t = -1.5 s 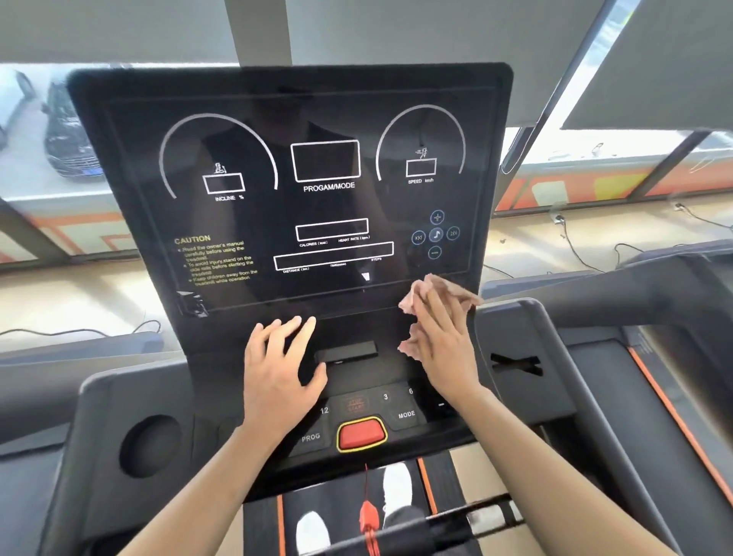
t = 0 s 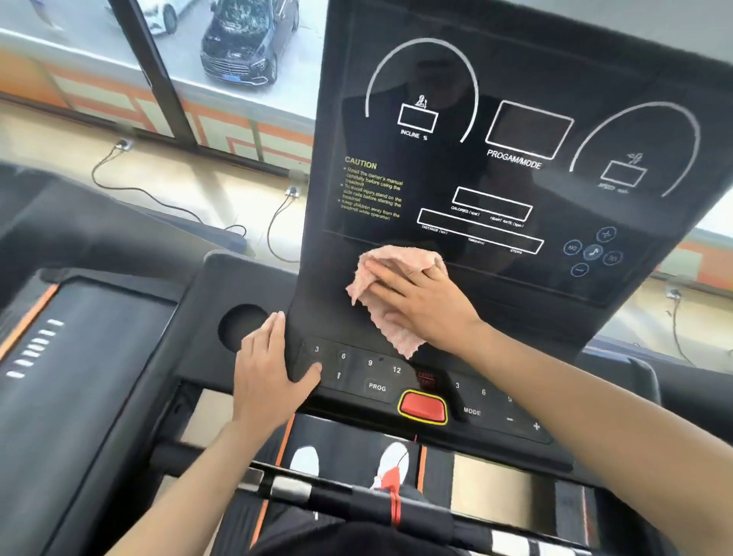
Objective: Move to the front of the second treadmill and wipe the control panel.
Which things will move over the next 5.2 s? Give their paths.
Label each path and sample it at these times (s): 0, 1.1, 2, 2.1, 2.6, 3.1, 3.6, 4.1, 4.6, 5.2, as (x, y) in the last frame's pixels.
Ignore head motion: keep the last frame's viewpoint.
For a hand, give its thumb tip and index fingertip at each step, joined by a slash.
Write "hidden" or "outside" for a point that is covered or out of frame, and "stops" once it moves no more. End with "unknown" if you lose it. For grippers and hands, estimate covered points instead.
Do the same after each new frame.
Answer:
pink cleaning cloth: (393, 292) (438, 323) (551, 419) (553, 425) (506, 413) (379, 371) (301, 349) (304, 360) (366, 375) (597, 504)
left hand: (315, 365)/(279, 321) (313, 385)/(270, 348) (335, 392)/(276, 347) (335, 391)/(276, 347) (336, 393)/(277, 347) (314, 396)/(278, 350) (244, 389)/(247, 362) (328, 403)/(332, 354) (390, 395)/(390, 362) (625, 536)/(604, 534)
right hand: (387, 312)/(372, 275) (441, 343)/(419, 308) (516, 422)/(538, 393) (517, 427)/(534, 395) (470, 412)/(493, 378) (349, 378)/(362, 341) (271, 389)/(268, 344) (458, 463)/(466, 443) (495, 542)/(511, 527) outside

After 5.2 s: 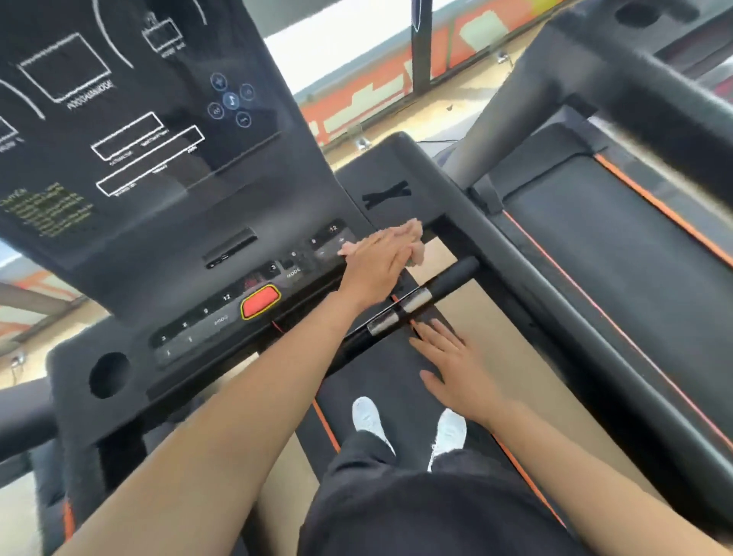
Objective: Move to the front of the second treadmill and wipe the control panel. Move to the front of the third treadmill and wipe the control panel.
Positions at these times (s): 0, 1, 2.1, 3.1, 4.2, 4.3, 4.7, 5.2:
pink cleaning cloth: (387, 245) outside outside outside outside outside outside outside
left hand: (406, 246)/(415, 257) outside outside outside outside outside outside outside
right hand: (425, 372)/(412, 341) outside outside outside outside outside outside outside

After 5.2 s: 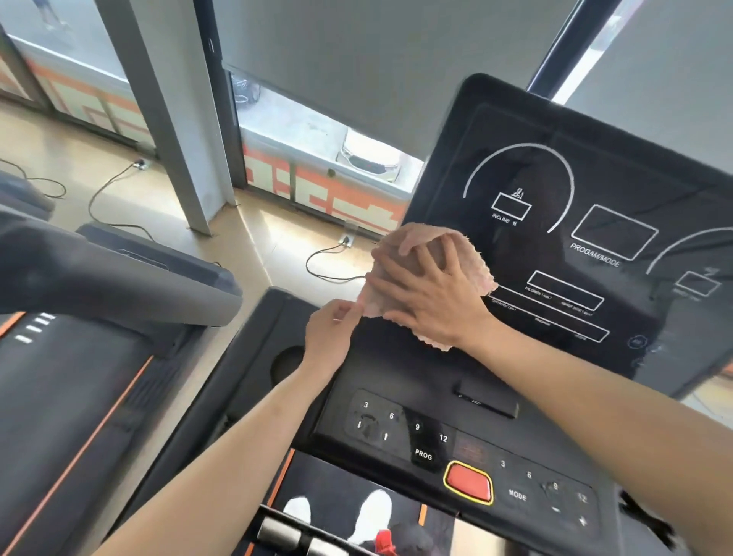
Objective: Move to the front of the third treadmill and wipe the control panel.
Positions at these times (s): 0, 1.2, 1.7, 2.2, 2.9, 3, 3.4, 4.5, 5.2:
pink cleaning cloth: (424, 281) (539, 131) (482, 282) (544, 233) (608, 226) (588, 261) (552, 318) (647, 345) outside
left hand: (360, 303)/(361, 314) (370, 343)/(365, 313) (391, 351)/(366, 316) (413, 343)/(372, 295) (453, 342)/(379, 271) (453, 342)/(380, 271) (453, 341)/(382, 269) (471, 386)/(482, 351) (471, 382)/(480, 355)
right hand: (387, 309)/(374, 269) (477, 143)/(498, 73) (436, 303)/(445, 254) (489, 245)/(513, 187) (557, 216)/(606, 174) (543, 245)/(595, 212) (519, 299)/(555, 278) (639, 314)/(695, 323) outside

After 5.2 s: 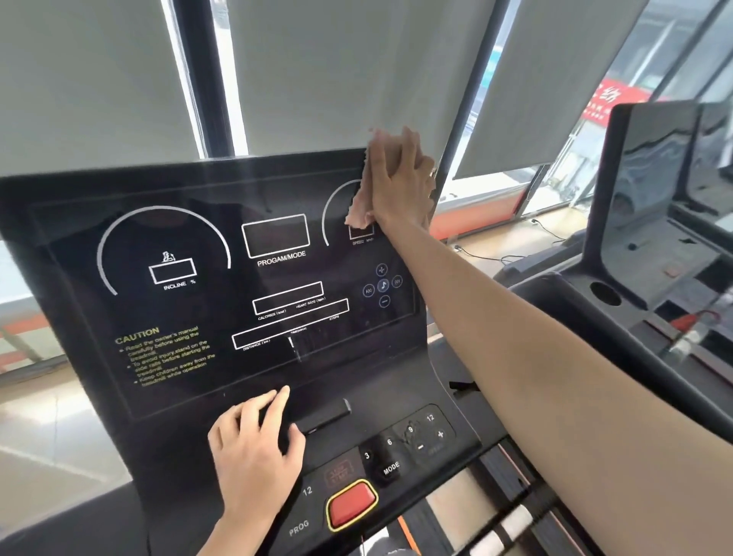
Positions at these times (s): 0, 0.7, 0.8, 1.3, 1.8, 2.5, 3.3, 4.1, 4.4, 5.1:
pink cleaning cloth: (389, 181) (410, 350) (412, 361) (410, 361) (365, 357) (234, 423) (169, 484) (240, 441) (330, 405) (440, 414)
left hand: (287, 427)/(281, 395) (283, 428)/(279, 392) (282, 431)/(278, 393) (278, 435)/(274, 394) (276, 445)/(273, 400) outside/(143, 529) outside outside outside outside
right hand: (379, 143)/(409, 132) (397, 352)/(406, 320) (396, 368)/(400, 335) (406, 380)/(407, 333) (354, 374)/(348, 355) (218, 436)/(210, 418) (172, 539)/(156, 501) (268, 465)/(235, 451) (344, 428)/(317, 406) (447, 425)/(422, 414)

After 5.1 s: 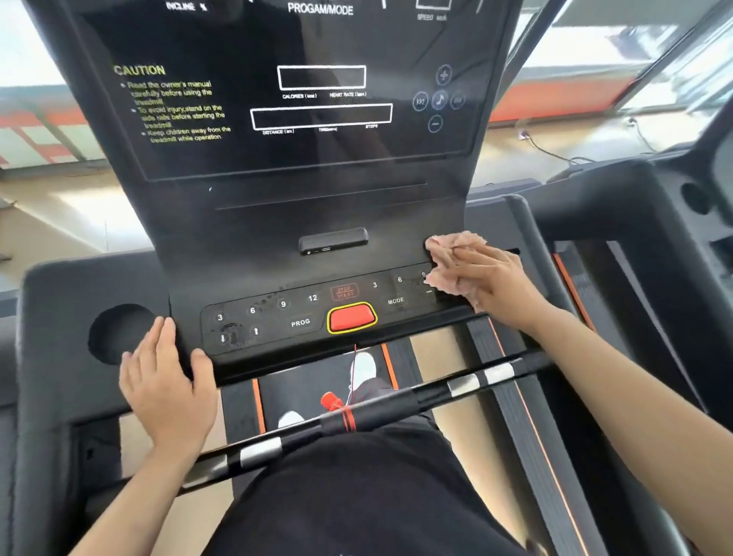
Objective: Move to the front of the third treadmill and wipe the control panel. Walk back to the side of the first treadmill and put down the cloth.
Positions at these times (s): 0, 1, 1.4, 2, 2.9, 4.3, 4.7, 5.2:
pink cleaning cloth: (458, 264) (370, 287) (298, 302) (204, 332) (270, 323) (570, 437) (578, 547) outside
left hand: (189, 354)/(165, 327) (187, 353)/(163, 327) (187, 353)/(162, 327) (162, 393)/(143, 363) (291, 332)/(274, 296) (579, 419)/(585, 435) (598, 535)/outside outside
right hand: (462, 275)/(439, 261) (346, 311)/(361, 275) (269, 347)/(285, 292) (210, 382)/(173, 332) (405, 398)/(413, 386) (555, 470)/(589, 441) outside outside

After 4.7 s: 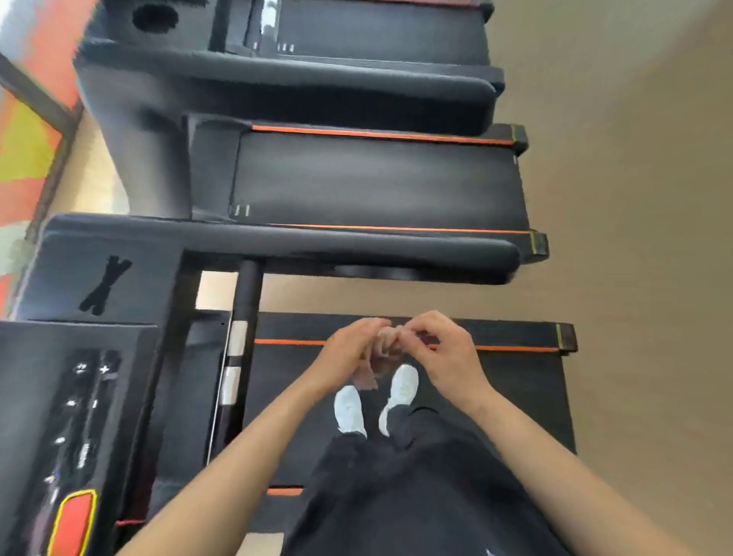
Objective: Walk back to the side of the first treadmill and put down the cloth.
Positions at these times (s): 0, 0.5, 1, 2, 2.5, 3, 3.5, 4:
pink cleaning cloth: (379, 350) (589, 386) outside outside outside outside outside outside
left hand: (380, 323)/(394, 332) (573, 379)/(573, 379) outside outside outside outside outside outside
right hand: (400, 337)/(401, 339) (645, 397)/(629, 412) outside outside outside outside outside outside

